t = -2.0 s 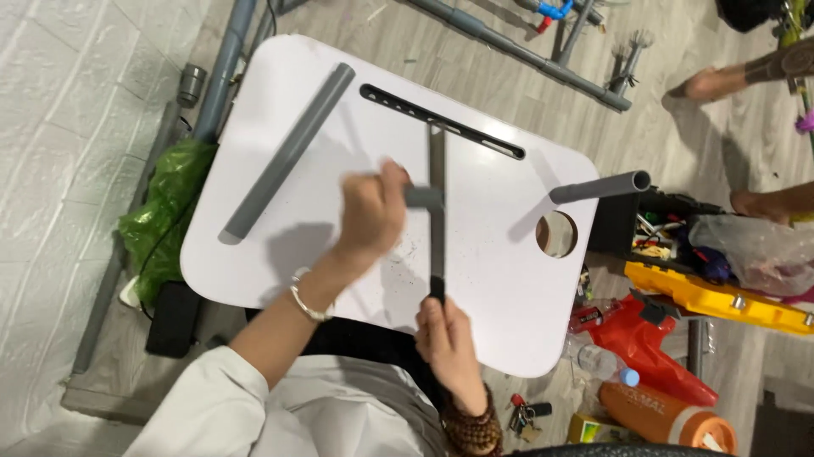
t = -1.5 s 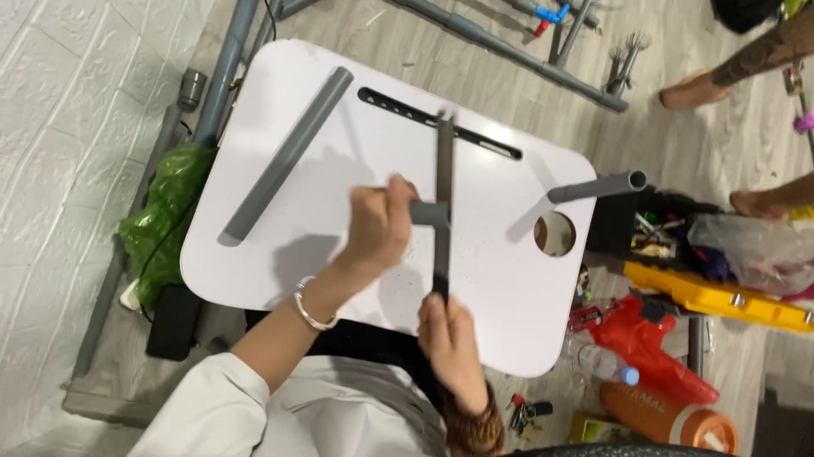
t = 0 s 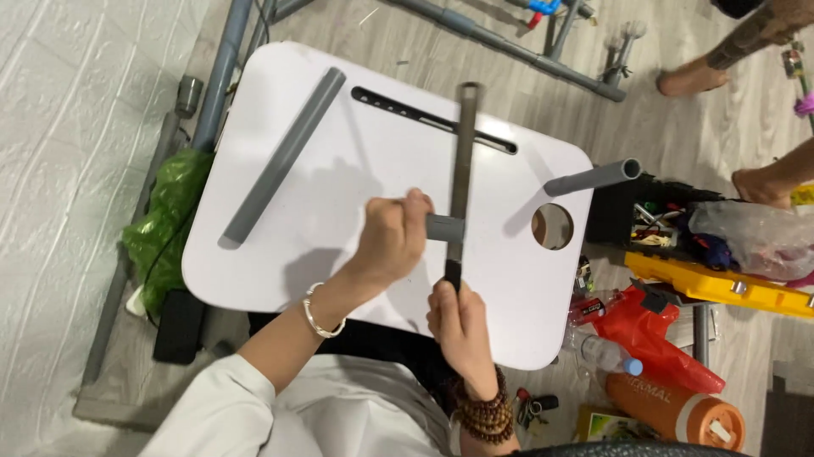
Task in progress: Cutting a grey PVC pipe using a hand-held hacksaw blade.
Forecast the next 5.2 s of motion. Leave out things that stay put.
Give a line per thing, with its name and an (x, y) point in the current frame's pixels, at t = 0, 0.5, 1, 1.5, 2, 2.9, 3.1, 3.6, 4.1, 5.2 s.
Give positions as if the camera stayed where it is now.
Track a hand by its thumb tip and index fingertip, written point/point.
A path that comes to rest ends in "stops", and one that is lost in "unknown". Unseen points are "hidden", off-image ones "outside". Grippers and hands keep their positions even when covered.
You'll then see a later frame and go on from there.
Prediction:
short grey PVC pipe piece: (438, 227) (431, 222) (428, 225) (424, 215) (439, 223) (449, 246) (457, 251) (433, 231) (425, 210) (428, 246)
hacksaw blade with black taped handle: (460, 197) (450, 200) (444, 213) (438, 236) (452, 211) (476, 246) (487, 254) (433, 244) (436, 244) (442, 280)
left hand: (416, 189)/(427, 222) (408, 179)/(421, 219) (401, 179)/(417, 216) (399, 177)/(417, 218) (412, 177)/(428, 216) (418, 218)/(440, 219) (424, 248)/(444, 213) (435, 274)/(431, 194) (420, 229)/(414, 182) (431, 287)/(427, 211)
right hand: (437, 303)/(430, 326) (437, 299)/(432, 324) (438, 301)/(435, 328) (434, 310)/(432, 335) (437, 301)/(436, 326) (446, 302)/(429, 310) (455, 303)/(438, 298) (450, 305)/(445, 283) (437, 300)/(436, 269) (433, 305)/(428, 279)

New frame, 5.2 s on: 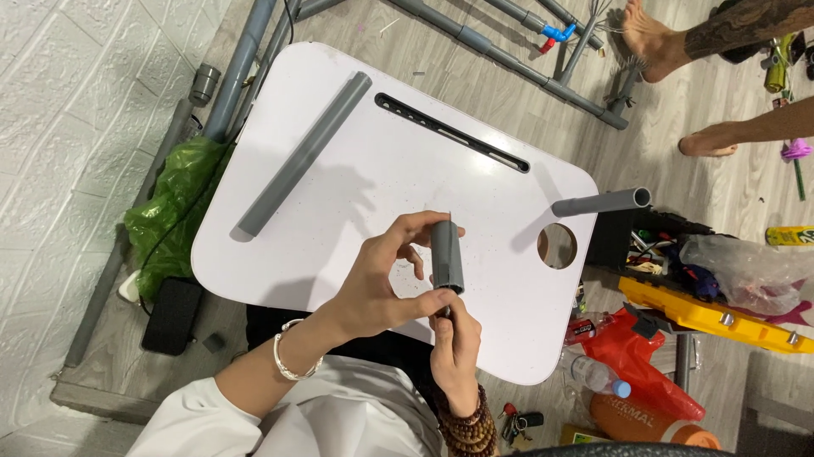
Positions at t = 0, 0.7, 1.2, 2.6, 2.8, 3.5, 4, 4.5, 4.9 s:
short grey PVC pipe piece: (446, 256) (432, 264) (436, 256) (413, 218) (401, 223) (401, 228) (429, 222) (428, 258) (428, 243)
hacksaw blade with black taped handle: (449, 289) (461, 264) (466, 224) (421, 238) (409, 233) (411, 228) (444, 239) (448, 253) (446, 219)
left hand: (448, 296)/(446, 221) (409, 213)/(429, 253) (410, 208)/(429, 248) (386, 179)/(409, 217) (383, 190)/(405, 221) (378, 188)/(401, 227) (409, 171)/(418, 204) (422, 201)/(410, 248) (414, 188)/(419, 235)
right hand: (440, 314)/(434, 288) (434, 325)/(420, 327) (435, 307)/(424, 314) (416, 295)/(403, 303) (414, 296)/(404, 303) (408, 296)/(404, 307) (422, 302)/(416, 319) (429, 300)/(423, 304) (423, 289)/(414, 296)

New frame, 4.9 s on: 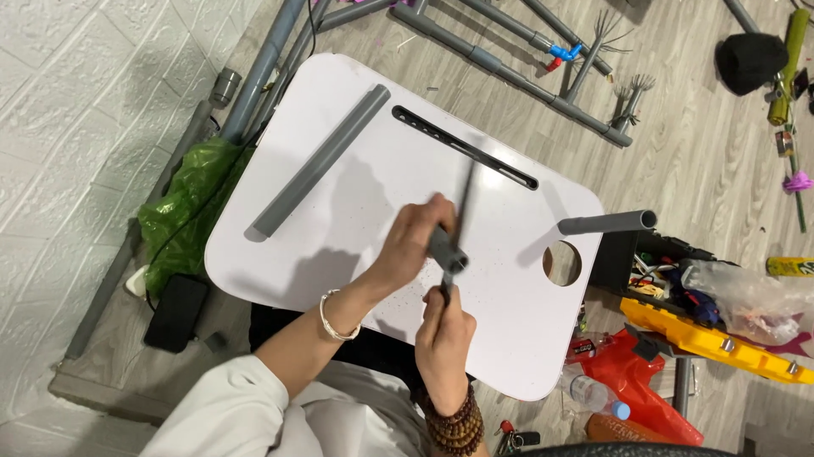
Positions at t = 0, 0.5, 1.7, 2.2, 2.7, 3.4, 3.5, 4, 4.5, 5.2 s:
short grey PVC pipe piece: (445, 250) (428, 226) (428, 228) (430, 235) (452, 259) (438, 232) (413, 205) (416, 219) (410, 219) (434, 243)
hacksaw blade with black taped handle: (459, 228) (434, 205) (439, 212) (442, 221) (473, 207) (444, 211) (420, 240) (424, 237) (416, 233) (441, 214)
left hand: (436, 197)/(436, 242) (409, 171)/(419, 220) (412, 192)/(429, 229) (419, 192)/(427, 236) (437, 204)/(437, 255) (425, 185)/(432, 215) (423, 185)/(426, 196) (406, 183)/(421, 224) (401, 185)/(416, 218) (407, 188)/(419, 235)
right hand: (434, 296)/(425, 302) (434, 302)/(449, 271) (440, 307)/(457, 278) (445, 309)/(458, 277) (454, 305)/(467, 273) (439, 314)/(452, 284) (436, 320)/(446, 290) (442, 318)/(453, 287) (437, 317)/(446, 286) (443, 318)/(452, 288)

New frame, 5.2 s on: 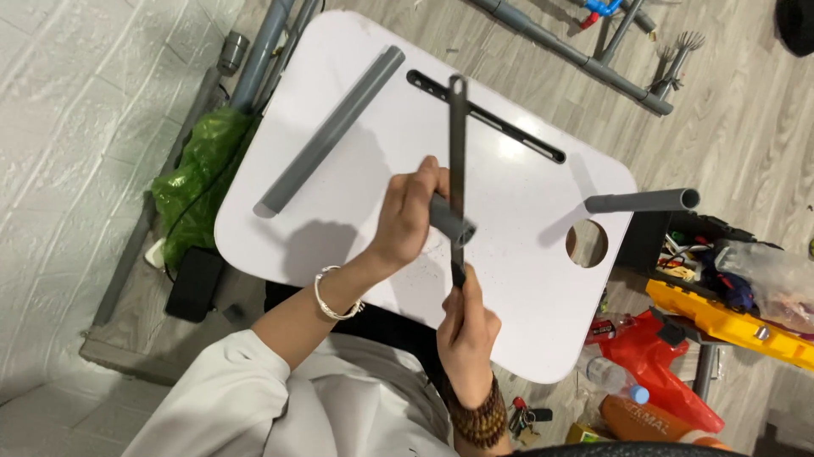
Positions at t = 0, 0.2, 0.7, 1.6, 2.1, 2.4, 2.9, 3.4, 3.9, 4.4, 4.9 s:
short grey PVC pipe piece: (449, 221) (458, 230) (446, 232) (446, 245) (410, 250) (409, 249) (435, 237) (403, 213) (432, 241) (434, 249) (436, 252)
hacksaw blade with black taped handle: (458, 190) (469, 195) (457, 222) (399, 229) (356, 242) (349, 245) (384, 227) (404, 232) (391, 233) (385, 243) (387, 243)
left hand: (421, 162)/(434, 212) (423, 175)/(438, 212) (419, 175)/(433, 223) (410, 309)/(455, 209) (400, 317)/(438, 210) (408, 314)/(438, 212) (445, 288)/(448, 202) (431, 264)/(428, 189) (445, 288)/(444, 214) stops
right hand: (457, 299)/(468, 268) (455, 302)/(466, 272) (452, 303)/(463, 274) (464, 299)/(489, 267) (448, 312)/(472, 271) (449, 301)/(470, 262) (456, 279)/(476, 246) (463, 275)/(477, 246) (458, 278)/(471, 247) (460, 284)/(471, 254) (465, 284)/(475, 255)

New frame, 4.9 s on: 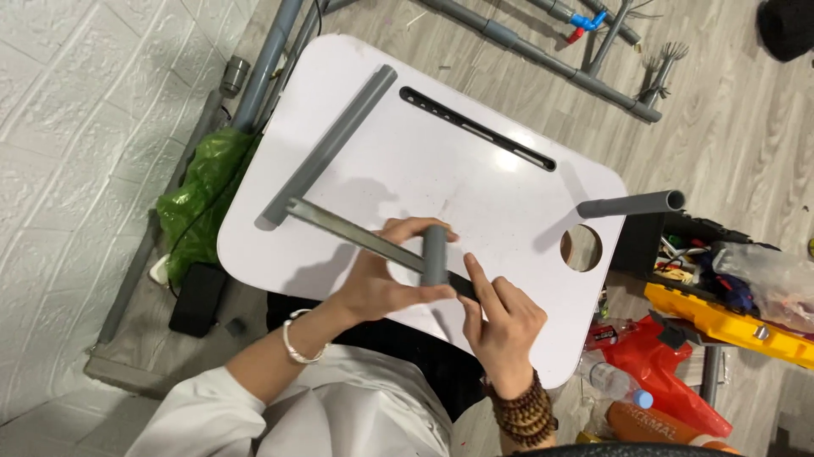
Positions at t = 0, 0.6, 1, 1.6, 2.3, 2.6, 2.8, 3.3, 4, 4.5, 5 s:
short grey PVC pipe piece: (434, 255) (413, 234) (438, 267) (435, 275) (432, 278) (440, 281) (443, 276) (446, 273) (436, 275) (448, 261) (424, 236)
hacksaw blade with black taped handle: (387, 249) (400, 244) (388, 262) (381, 273) (385, 278) (390, 280) (388, 273) (392, 269) (378, 268) (400, 248) (420, 246)
left hand: (445, 291)/(439, 223) (437, 280)/(427, 211) (448, 312)/(450, 234) (448, 321)/(454, 241) (439, 325)/(443, 248) (448, 327)/(454, 245) (452, 328)/(459, 241) (456, 326)/(462, 238) (449, 324)/(452, 244) (457, 310)/(464, 241) (448, 286)/(452, 219)
right hand: (464, 288)/(473, 258) (466, 282)/(480, 248) (455, 297)/(462, 281) (459, 303)/(465, 286) (465, 306)/(474, 285) (465, 310)/(469, 290) (467, 305)/(473, 289) (469, 301)/(480, 282) (460, 304)/(471, 287) (462, 295)/(474, 282) (465, 288)/(474, 278)

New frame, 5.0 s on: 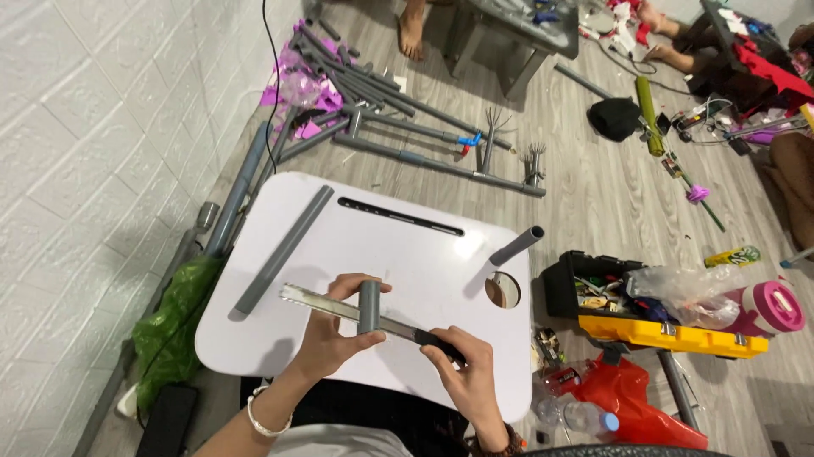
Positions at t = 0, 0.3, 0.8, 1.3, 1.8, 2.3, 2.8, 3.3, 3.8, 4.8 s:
short grey PVC pipe piece: (369, 307) (393, 325) (386, 328) (357, 311) (372, 323) (348, 318) (374, 327) (399, 336) (414, 328) (366, 304)
hacksaw blade with black taped handle: (371, 320) (360, 324) (348, 329) (366, 329) (358, 336) (349, 337) (317, 328) (369, 371) (483, 357) (327, 302)
left hand: (398, 345)/(388, 289) (410, 358)/(404, 298) (405, 357)/(392, 302) (383, 343)/(367, 293) (399, 358)/(383, 303) (377, 351)/(359, 302) (386, 353)/(370, 303) (422, 372)/(401, 306) (444, 362)/(405, 296) (371, 321)/(370, 280)
right hand: (416, 346)/(423, 336) (414, 348)/(422, 337) (409, 351)/(418, 341) (419, 354)/(421, 342) (416, 360)/(418, 344) (406, 362)/(408, 350) (403, 355)/(410, 341) (406, 357)/(407, 339) (433, 352)/(416, 325) (397, 340)/(407, 306)

